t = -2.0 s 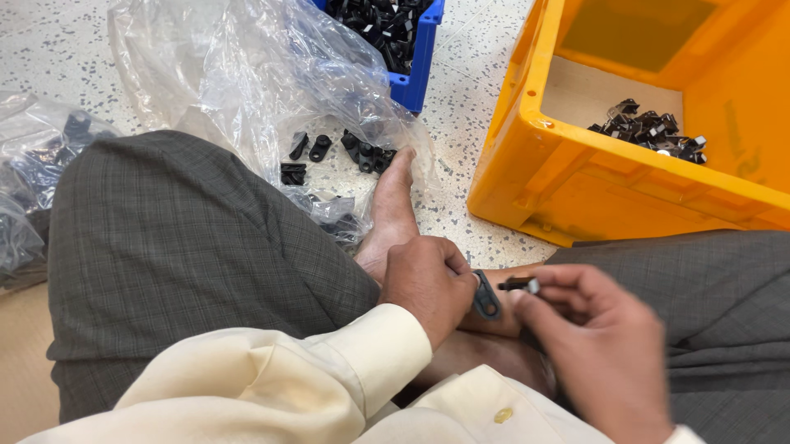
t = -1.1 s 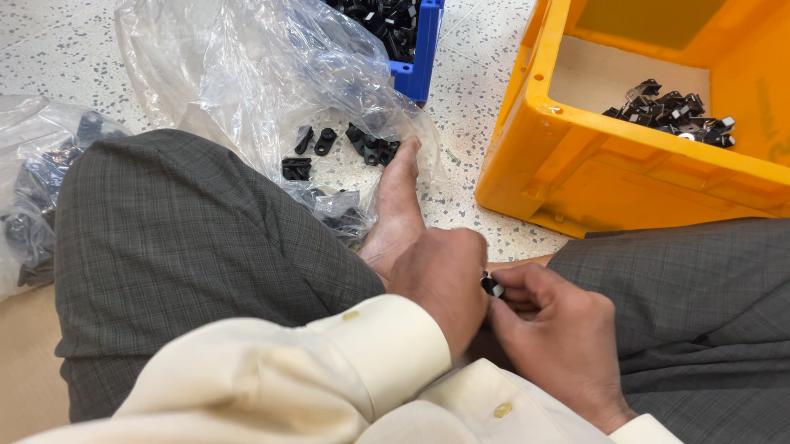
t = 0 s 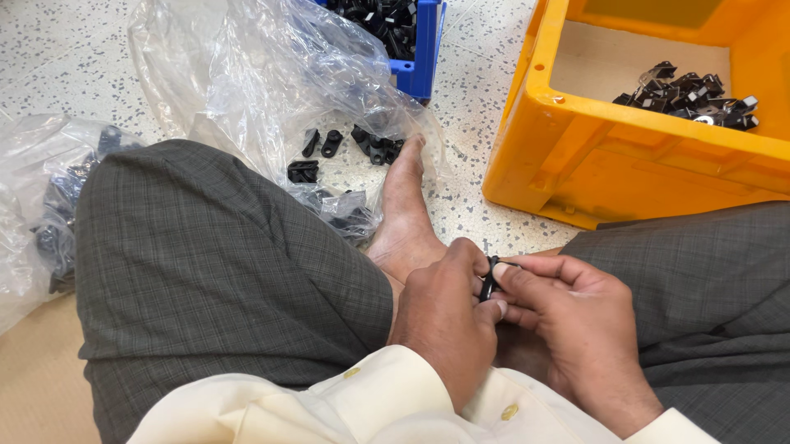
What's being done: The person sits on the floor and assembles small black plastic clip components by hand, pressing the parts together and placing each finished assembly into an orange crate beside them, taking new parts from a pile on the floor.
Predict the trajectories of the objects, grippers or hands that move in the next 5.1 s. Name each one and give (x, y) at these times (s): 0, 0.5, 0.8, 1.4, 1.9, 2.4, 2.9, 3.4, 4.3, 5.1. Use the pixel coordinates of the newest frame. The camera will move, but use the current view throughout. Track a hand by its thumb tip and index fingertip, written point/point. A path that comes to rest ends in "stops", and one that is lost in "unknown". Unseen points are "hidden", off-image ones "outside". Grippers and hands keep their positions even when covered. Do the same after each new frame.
black oval plastic cover: (488, 282) (487, 273) (489, 281) (479, 297) (480, 284) (484, 297) (477, 303) (476, 304) (468, 293) (490, 291)
black and metal clip with white tip: (495, 274) (496, 269) (497, 275) (487, 293) (483, 280) (488, 292) (480, 298) (485, 303) (471, 288) (500, 305)
left hand: (491, 305)/(479, 278) (494, 298)/(477, 267) (497, 302)/(482, 269) (480, 314)/(467, 287) (483, 307)/(478, 261) (481, 314)/(490, 268) (485, 321)/(485, 280) (480, 325)/(480, 293) (476, 312)/(472, 273) (492, 284)/(491, 277)
right hand: (511, 270)/(508, 267) (513, 278)/(505, 290) (515, 281)/(513, 294) (513, 281)/(502, 297) (505, 293)/(499, 295) (511, 292)/(505, 306) (500, 300)/(500, 317) (511, 301)/(502, 309) (502, 317)/(499, 310) (513, 298)/(512, 303)

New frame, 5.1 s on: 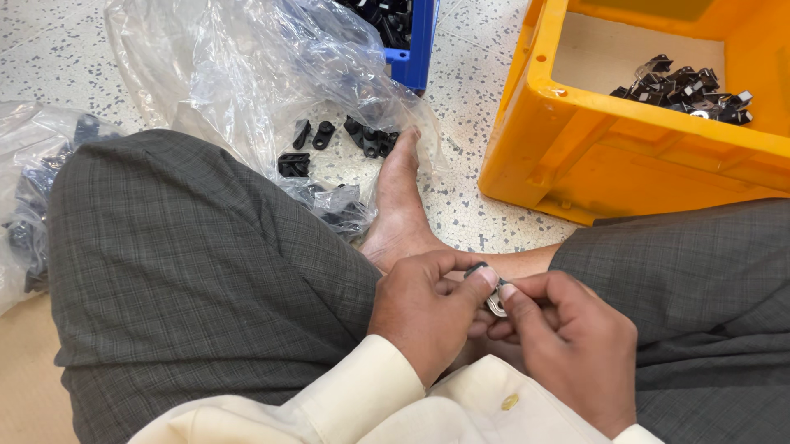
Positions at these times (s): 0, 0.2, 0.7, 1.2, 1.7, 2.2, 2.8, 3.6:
black oval plastic cover: (485, 286) (482, 289) (480, 279) (499, 280) (490, 281) (496, 275) (499, 271) (490, 272)
black and metal clip with white tip: (495, 300) (481, 296) (488, 282) (503, 280) (499, 284) (503, 275) (499, 268) (497, 268)
left hand: (487, 279)/(486, 272) (476, 267)/(477, 265) (474, 263)/(464, 265) (482, 280)/(469, 286) (488, 287)/(465, 278) (484, 276)/(465, 283) (483, 269)/(465, 282) (488, 289)/(484, 259)
right hand: (508, 293)/(507, 298) (498, 297)/(499, 294) (519, 286)/(512, 284) (536, 267)/(519, 279) (520, 289)/(510, 294) (515, 287)/(501, 303) (524, 283)/(509, 277) (536, 275)/(520, 279)

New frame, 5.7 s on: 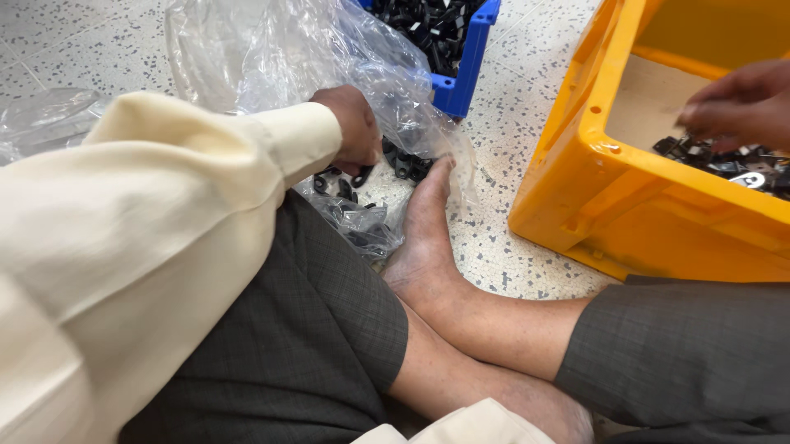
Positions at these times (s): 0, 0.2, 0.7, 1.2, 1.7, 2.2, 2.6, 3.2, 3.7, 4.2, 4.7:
black oval plastic cover: (362, 175) (417, 191) (505, 282) (486, 296) (478, 302) (492, 299) (505, 306) (500, 292) (496, 279) (476, 287) (495, 299)
black and metal clip with white tip: hidden hidden (639, 283) (617, 303) (621, 313) (546, 283) (518, 288) (521, 294) (504, 281) (485, 286) (503, 293)
left hand: (377, 161)/(373, 155) (426, 173)/(423, 165) (495, 271)/(504, 251) (482, 273)/(481, 269) (461, 288)/(462, 273) (473, 274)/(473, 273) (483, 278)/(482, 279) (492, 296)/(499, 288) (490, 304)/(481, 257) (480, 310)/(471, 265) (502, 319)/(496, 275)
right hand: (648, 88)/(657, 70) (725, 156)/(723, 133) (635, 305)/(635, 274) (627, 325)/(606, 292) (630, 335)/(613, 298) (547, 301)/(550, 273) (515, 302)/(528, 279) (513, 301)/(513, 286) (521, 286)/(515, 280) (509, 293)/(507, 284) (527, 294)/(514, 303)

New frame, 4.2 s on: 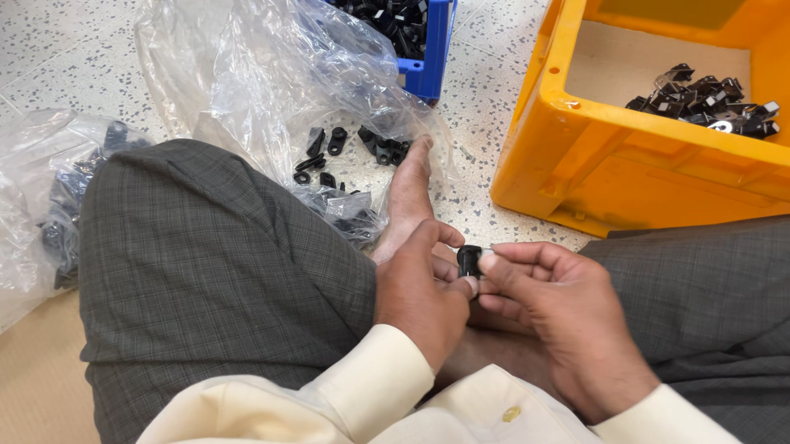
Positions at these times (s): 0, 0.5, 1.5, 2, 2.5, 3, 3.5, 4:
black oval plastic cover: (468, 264) (487, 273) (478, 265) (479, 252) (476, 255) (487, 257) (499, 255) (492, 248)
black and metal clip with white tip: (476, 261) (494, 266) (480, 261) (479, 247) (486, 254) (505, 261) (504, 254) (496, 247)
left hand: (474, 285)/(461, 243) (495, 289)/(486, 249) (487, 280)/(475, 242) (490, 267)/(468, 236) (495, 257)/(471, 240) (497, 256)/(490, 246) (491, 251)/(489, 250) (479, 244)/(478, 248)
right hand: (501, 265)/(499, 257) (517, 264)/(507, 275) (509, 275)/(499, 277) (510, 271)/(498, 271) (520, 270)/(510, 274) (526, 262)/(520, 267) (520, 260)/(513, 276) (513, 275)/(499, 285)

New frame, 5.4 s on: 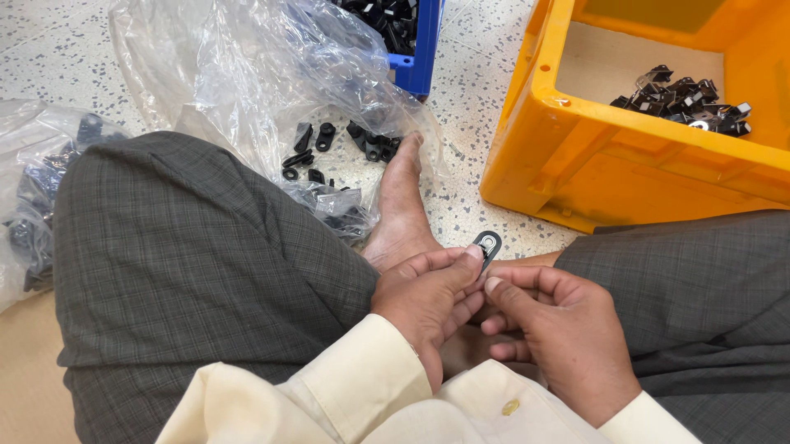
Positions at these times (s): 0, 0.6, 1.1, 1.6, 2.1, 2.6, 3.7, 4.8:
black oval plastic cover: (485, 249) (503, 251) (486, 266) hidden hidden hidden hidden hidden
black and metal clip with white tip: (486, 247) (517, 250) (478, 260) hidden hidden hidden hidden hidden
black oval plastic cover: hidden hidden hidden hidden (332, 177) (452, 198) (473, 289) (504, 299)
black and metal clip with white tip: hidden hidden hidden hidden hidden (624, 106) (628, 241) (526, 275)
left hand: (474, 257)/(468, 256) (505, 270)/(486, 225) (430, 243)/(437, 227) (331, 165)/(328, 159) (331, 155)/(328, 149) (434, 210)/(449, 191) (451, 291)/(456, 271) (486, 276)/(486, 285)
right hand: (498, 278)/(489, 282) (538, 246)/(524, 237) (497, 216)/(495, 226) (418, 87)/(347, 107) (430, 150)/(364, 168) (618, 97)/(614, 88) (626, 255)/(622, 223) (527, 288)/(537, 268)

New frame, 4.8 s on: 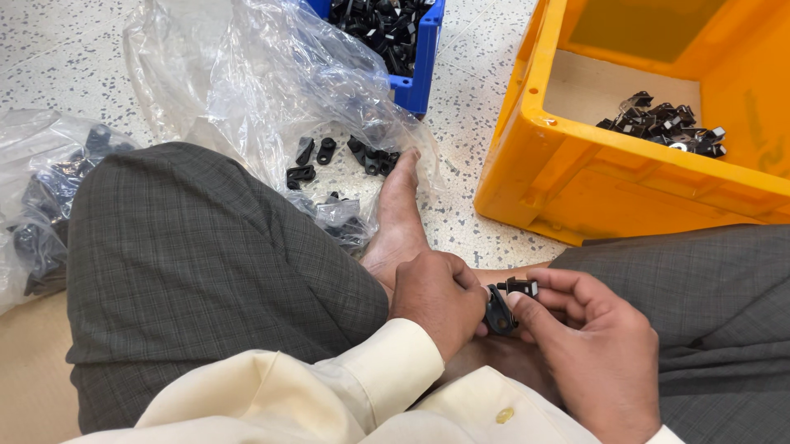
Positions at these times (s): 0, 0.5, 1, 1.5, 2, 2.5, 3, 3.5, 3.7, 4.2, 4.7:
black oval plastic cover: (497, 311) (495, 316) (489, 301) (490, 284) (489, 287) (468, 289) (480, 300) (479, 314) (479, 312) (469, 317) (473, 307)
black and metal clip with white tip: (518, 287) (508, 291) (501, 304) (509, 287) (505, 285) (480, 285) (485, 293) (484, 309) (484, 308) (474, 315) (477, 302)
left hand: (480, 288)/(480, 297) (477, 283)/(479, 295) (483, 285)/(484, 288) (479, 294)/(500, 271) (480, 312)/(476, 281) (479, 312)/(471, 274) (491, 325)/(485, 284) (484, 336)/(488, 292) (482, 333)/(484, 300) (463, 328)/(460, 315) (476, 324)/(467, 293)
right hand: (520, 300)/(529, 281) (505, 299)/(527, 284) (493, 309)/(506, 294) (505, 294)/(505, 283) (508, 288)/(503, 284) (511, 297)/(500, 306) (513, 302)/(504, 315) (509, 311)/(501, 316) (511, 309)/(505, 311) (503, 308)/(493, 318) (500, 308)/(489, 318)

